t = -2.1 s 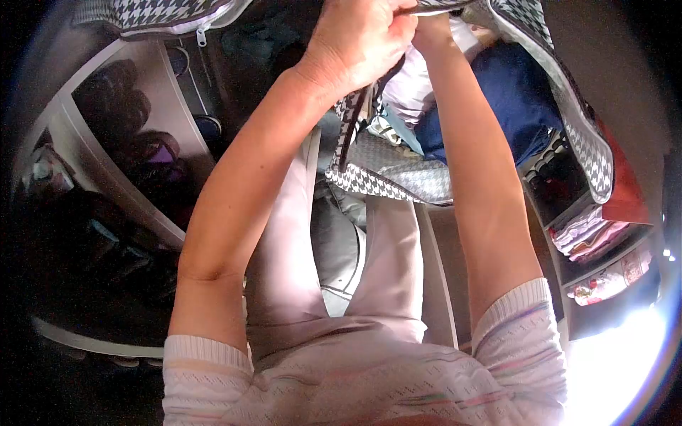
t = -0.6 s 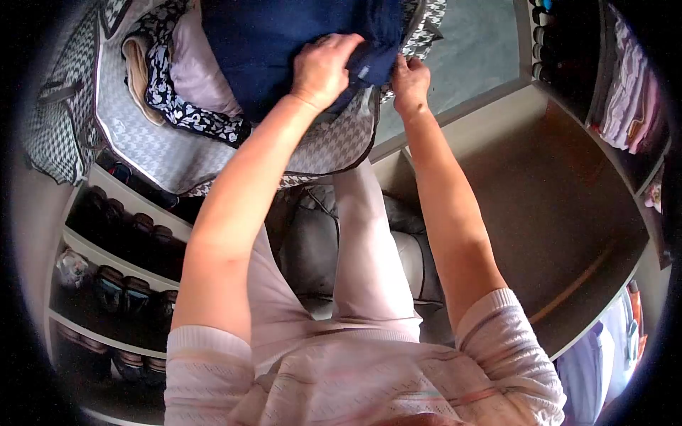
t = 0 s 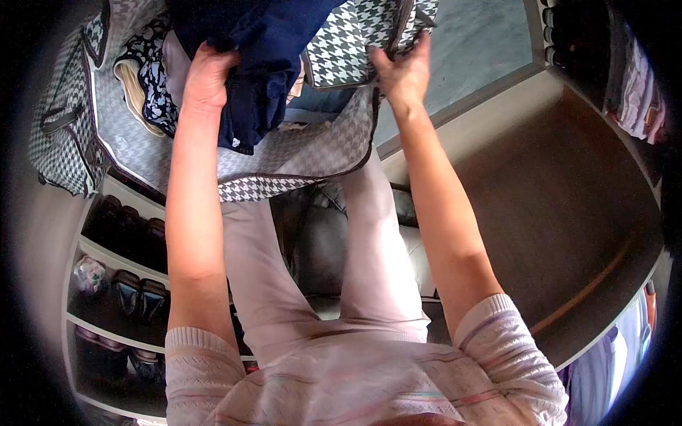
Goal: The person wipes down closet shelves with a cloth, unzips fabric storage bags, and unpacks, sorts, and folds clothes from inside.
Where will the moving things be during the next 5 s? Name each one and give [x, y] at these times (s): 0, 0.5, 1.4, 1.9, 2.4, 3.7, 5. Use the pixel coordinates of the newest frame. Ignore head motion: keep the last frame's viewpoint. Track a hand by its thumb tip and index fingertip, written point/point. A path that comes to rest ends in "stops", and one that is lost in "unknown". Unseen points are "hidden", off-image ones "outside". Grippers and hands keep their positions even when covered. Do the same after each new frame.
open houndstooth storage bag: [261, 122] [254, 133] [280, 141] [283, 148] [292, 140] [299, 133] [331, 125]
navy blue garment: [256, 59] [223, 73] [274, 88] [289, 104] [303, 87] [220, 90] [216, 73]
pale lilac garment: [176, 64] [281, 71] [281, 71] [281, 71] [281, 71] hidden hidden
left hand: [238, 55]/[242, 24] [168, 58]/[198, 35] [213, 84]/[211, 54] [231, 102]/[253, 69] [251, 85]/[262, 53] [272, 64]/[273, 44] [340, 17]/[346, 10]
right hand: [371, 51]/[421, 31] [360, 60]/[343, 30] [473, 58]/[459, 46] [503, 58]/[481, 39] [516, 76]/[491, 48] [518, 78]/[492, 56] [529, 82]/[510, 61]

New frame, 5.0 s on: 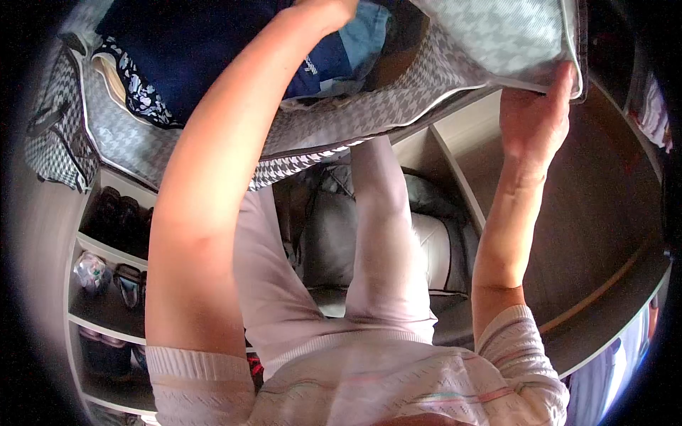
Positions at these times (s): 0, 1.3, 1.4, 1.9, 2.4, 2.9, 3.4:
open houndstooth storage bag: [336, 106] [245, 89] [271, 84] [353, 59] [322, 85] [374, 73] [444, 131]
navy blue garment: [208, 53] [281, 65] stops
left hand: outside [87, 99]/[87, 90] [92, 113]/[92, 103] [84, 66]/[91, 49] [118, 96]/[122, 81] [155, 61]/[162, 49] unknown
right hand: [571, 70]/[547, 43] [465, 77]/[461, 76] [471, 101]/[465, 95] [465, 165]/[464, 158] [463, 176]/[459, 170] [437, 177]/[431, 175] [427, 216]/[418, 225]

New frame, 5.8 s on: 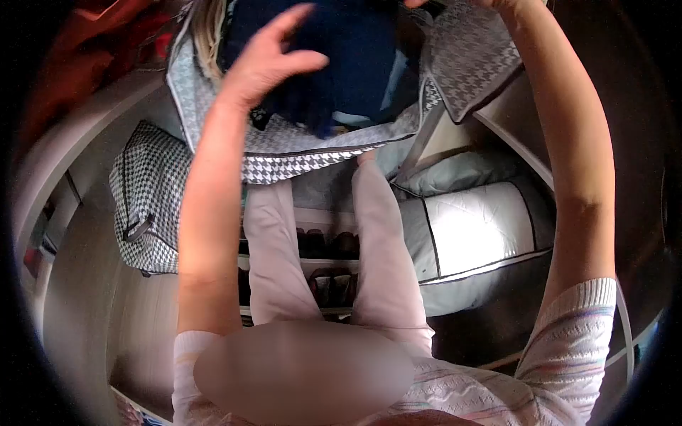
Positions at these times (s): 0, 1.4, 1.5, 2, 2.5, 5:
open houndstooth storage bag: [341, 101] [324, 98] [336, 93] [360, 82] [330, 90] hidden
navy blue garment: [330, 64] [316, 58] [335, 60] [320, 62] [306, 75] hidden
left hand: [317, 53]/[316, 16] [415, 107]/[406, 96] [451, 141]/[447, 125] [275, 54]/[254, 33] [283, 47]/[268, 36] unknown
right hand: outside [420, 2]/outside outside outside [407, 41]/[385, 51] unknown

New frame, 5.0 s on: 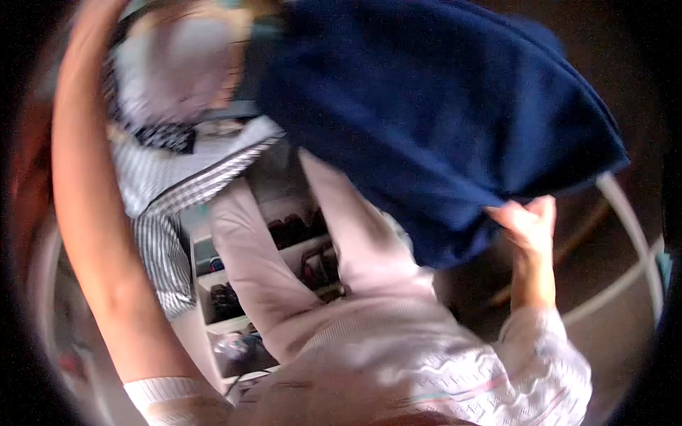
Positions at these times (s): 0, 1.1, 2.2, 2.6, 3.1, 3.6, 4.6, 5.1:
open houndstooth storage bag: hidden [211, 117] [198, 111] [187, 108] stops
navy blue garment: hidden [478, 193] [359, 247] stops
pale lilac garment: [170, 69] [170, 69] [209, 44] [220, 34] [222, 37] [228, 40] [242, 111] [237, 117]
peach cartoon-print garment: [229, 48] [229, 48] [229, 48] [229, 48] [229, 48] [229, 48] [197, 57] [170, 81]

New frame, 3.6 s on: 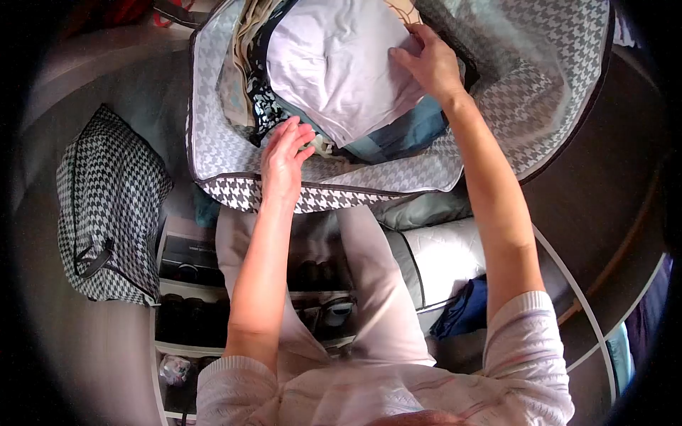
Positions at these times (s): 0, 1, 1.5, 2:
pale lilac garment: [343, 66] [300, 139] [297, 139] [294, 205]
peach cartoon-print garment: [405, 13] [354, 65] [350, 67] [297, 119]
left hand: [289, 127]/[297, 119] [296, 171]/[300, 146] [290, 157]/[297, 134] [282, 151]/[288, 124]
right hand: [394, 51]/[406, 29] [403, 34]/[417, 20] [365, 123]/[365, 110] [313, 151]/[319, 133]

